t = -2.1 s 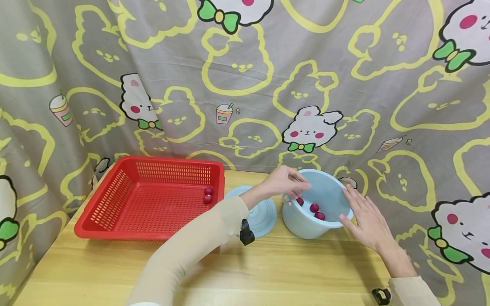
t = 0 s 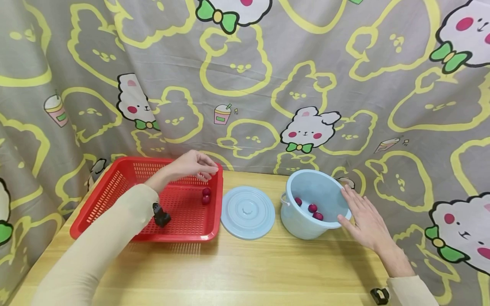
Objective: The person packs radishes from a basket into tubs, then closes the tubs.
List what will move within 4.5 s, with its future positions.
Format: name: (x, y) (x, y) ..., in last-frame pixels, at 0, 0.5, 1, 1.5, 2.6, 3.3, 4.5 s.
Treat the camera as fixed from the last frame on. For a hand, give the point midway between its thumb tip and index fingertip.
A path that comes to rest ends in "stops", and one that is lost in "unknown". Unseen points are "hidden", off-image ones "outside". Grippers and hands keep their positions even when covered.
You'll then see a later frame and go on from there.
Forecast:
small red radish: (207, 192) (207, 192) (207, 192) (207, 192) (207, 192) (207, 191) (210, 175)
left hand: (216, 171) (203, 173) (200, 178) (204, 187) (207, 193) (208, 194) (212, 177)

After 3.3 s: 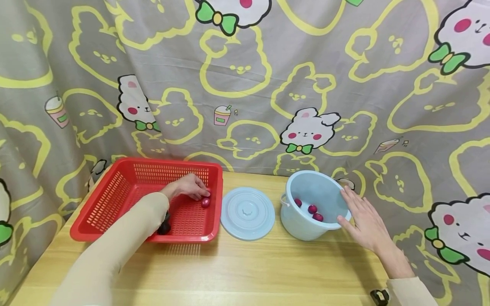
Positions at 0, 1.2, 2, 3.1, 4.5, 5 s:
small red radish: (207, 192) (210, 176) (238, 173) (303, 183) hidden (309, 215)
left hand: (208, 195) (212, 177) (240, 175) (306, 185) (315, 189) (299, 181)

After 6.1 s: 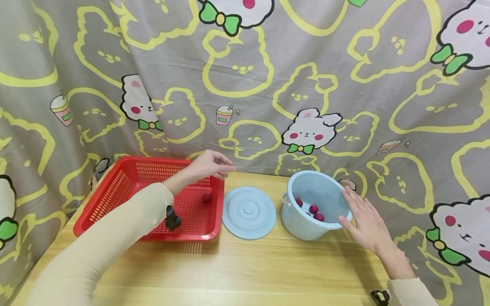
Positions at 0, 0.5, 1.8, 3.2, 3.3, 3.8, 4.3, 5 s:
small red radish: (206, 198) (206, 198) (206, 197) (205, 193) (205, 190) (208, 176) (231, 168) (269, 173)
left hand: (233, 169) (215, 177) (206, 188) (206, 194) (205, 191) (209, 176) (231, 168) (273, 174)

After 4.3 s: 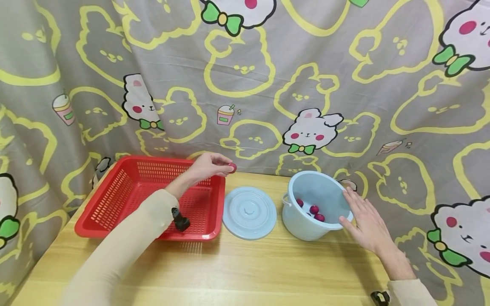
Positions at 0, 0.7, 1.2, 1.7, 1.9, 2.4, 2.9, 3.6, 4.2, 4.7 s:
small red radish: (232, 167) (271, 173) (302, 181) (313, 191) (308, 207) stops
left hand: (232, 168) (274, 174) (305, 182) (317, 192) (319, 192) (313, 191) (299, 193) (267, 219) (258, 236) (254, 238)
right hand: (344, 205) (344, 205) (344, 205) (344, 205) (344, 205) (344, 205) (343, 208) (323, 227) (282, 248) (267, 241)

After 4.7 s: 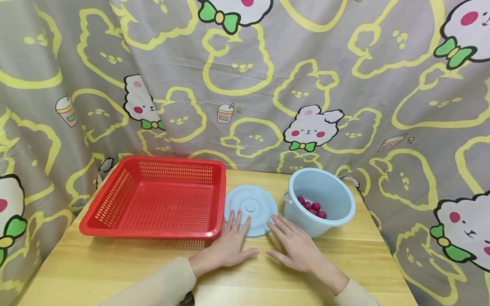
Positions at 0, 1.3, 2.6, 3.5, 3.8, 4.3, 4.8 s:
light blue round lid: (250, 211) (250, 235) (255, 245) (253, 248) (254, 249) (258, 252) (264, 252)
left hand: (255, 235) (248, 276) (241, 262) (239, 262) (240, 263) (242, 267) (244, 271)
right hand: (268, 239) (270, 248) (272, 260) (275, 260) (277, 260) (283, 265) (291, 271)

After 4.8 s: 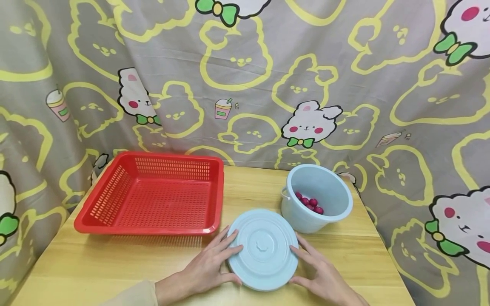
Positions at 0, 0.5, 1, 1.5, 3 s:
light blue round lid: (263, 249) (267, 245) (273, 228) (291, 209) (320, 192)
left hand: (242, 268) (245, 265) (250, 249) (269, 227) (305, 199)
right hand: (289, 267) (297, 265) (306, 249) (318, 229) (343, 207)

